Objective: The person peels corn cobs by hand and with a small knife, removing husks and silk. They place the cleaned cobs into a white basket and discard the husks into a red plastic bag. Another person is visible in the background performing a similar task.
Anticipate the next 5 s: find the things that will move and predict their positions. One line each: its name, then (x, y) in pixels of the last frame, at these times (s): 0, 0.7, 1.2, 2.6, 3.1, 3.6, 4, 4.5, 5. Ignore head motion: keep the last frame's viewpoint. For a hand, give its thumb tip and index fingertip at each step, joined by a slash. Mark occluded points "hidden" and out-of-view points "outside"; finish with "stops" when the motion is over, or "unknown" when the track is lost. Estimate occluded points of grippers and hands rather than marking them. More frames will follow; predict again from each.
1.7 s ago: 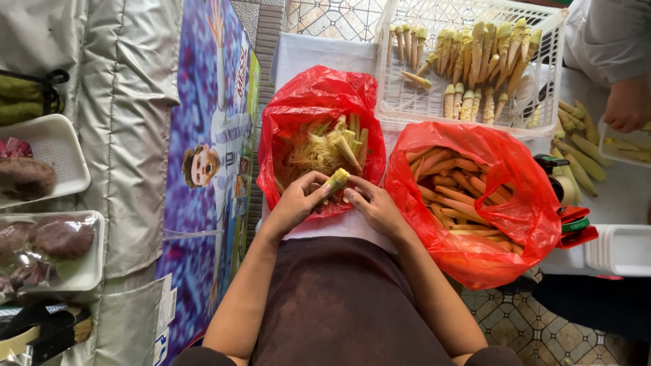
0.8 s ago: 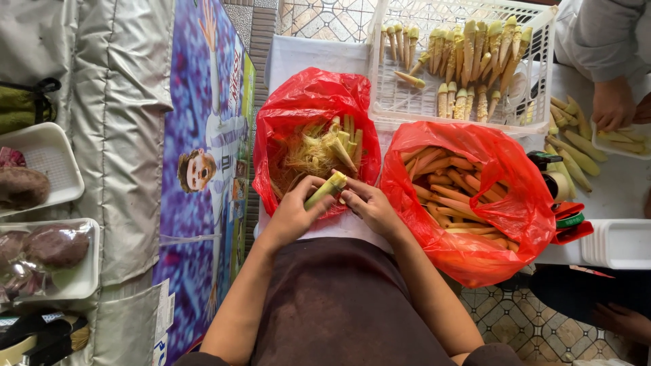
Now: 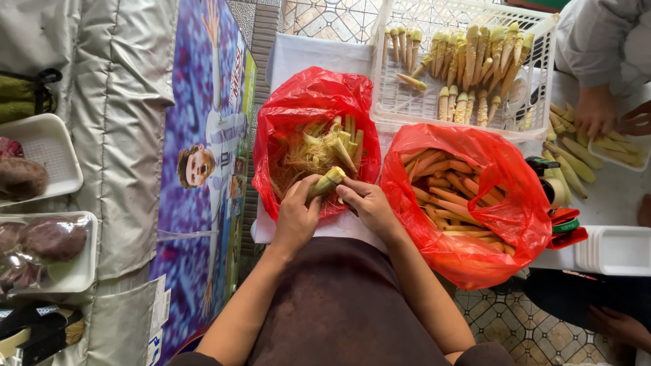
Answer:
baby corn cob: (325, 183) (324, 187) (324, 181) (318, 179) (306, 175) (310, 169) (314, 168) (312, 167) (304, 152)
small green-handled knife: hidden (338, 186) hidden (333, 180) (337, 184) (343, 189) (332, 183) (330, 185) (322, 189)
left hand: (321, 197)/(323, 177) (325, 198)/(328, 182) (324, 192)/(324, 176) (318, 189)/(321, 180) (306, 177)/(318, 182) (312, 165)/(304, 156) (321, 166)/(310, 159) (316, 167)/(307, 162) (307, 155)/(296, 151)
right hand: (339, 186)/(334, 172) (341, 187)/(338, 172) (345, 185)/(340, 173) (336, 182)/(330, 176) (338, 188)/(329, 174) (335, 202)/(335, 163) (333, 192)/(325, 159) (332, 191)/(321, 160) (335, 214)/(318, 183)

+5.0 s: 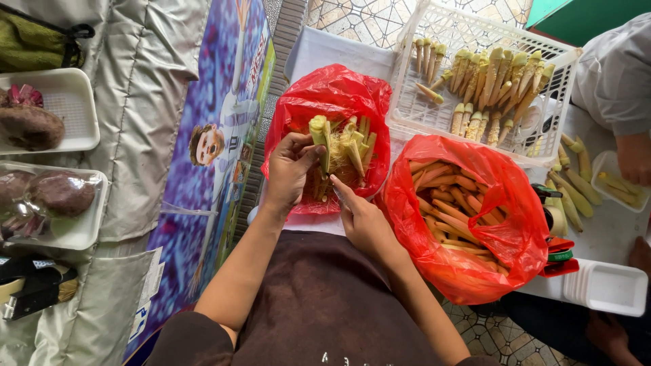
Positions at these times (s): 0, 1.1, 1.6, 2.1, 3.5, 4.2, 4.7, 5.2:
baby corn cob: (322, 143) (349, 156) (348, 153) (315, 143) (351, 152) (355, 156) (356, 151) (345, 147)
small green-handled knife: (335, 183) (376, 152) (378, 154) (385, 154) (380, 146) (386, 149) (399, 151) (371, 159)
pale green corn husk: hidden hidden hidden (343, 169) (343, 201) stops
left hand: (325, 147)/(315, 141) (340, 168)/(343, 153) (333, 160)/(339, 146) (321, 148)/(320, 139) (336, 159)/(338, 152) (343, 167)/(347, 157) (356, 163)/(353, 151) (343, 156)/(341, 148)
right hand: (344, 209)/(332, 176) (362, 157)/(363, 155) (356, 157)/(358, 156) (366, 150)/(370, 157) (360, 151)/(367, 139) (364, 155)/(369, 146) (374, 153)/(381, 145) (357, 174)/(364, 151)

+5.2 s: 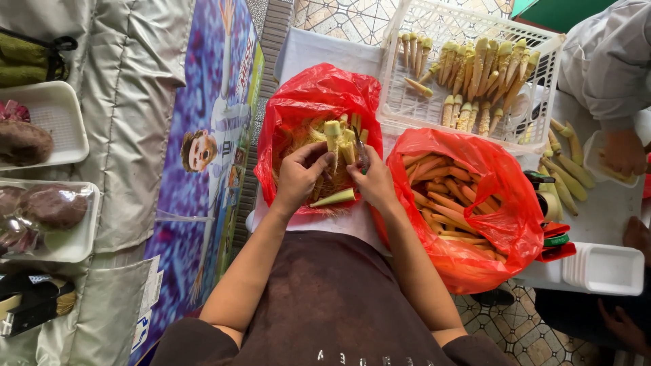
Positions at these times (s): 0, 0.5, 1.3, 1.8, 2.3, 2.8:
baby corn cob: (334, 143) (333, 143) (357, 139) (363, 139) (360, 138) (369, 146)
small green-handled knife: (362, 155) (377, 142) (389, 142) (394, 145) stops
left hand: (332, 152)/(330, 144) (334, 153)/(328, 146) (331, 164)/(329, 166) (354, 165)/(354, 163) (350, 166)/(350, 159) (349, 166)/(347, 162)
right hand: (349, 170)/(355, 147) (348, 153)/(361, 129) (363, 144)/(374, 127) (369, 144)/(378, 131) (365, 144)/(376, 131) (362, 146)/(368, 141)

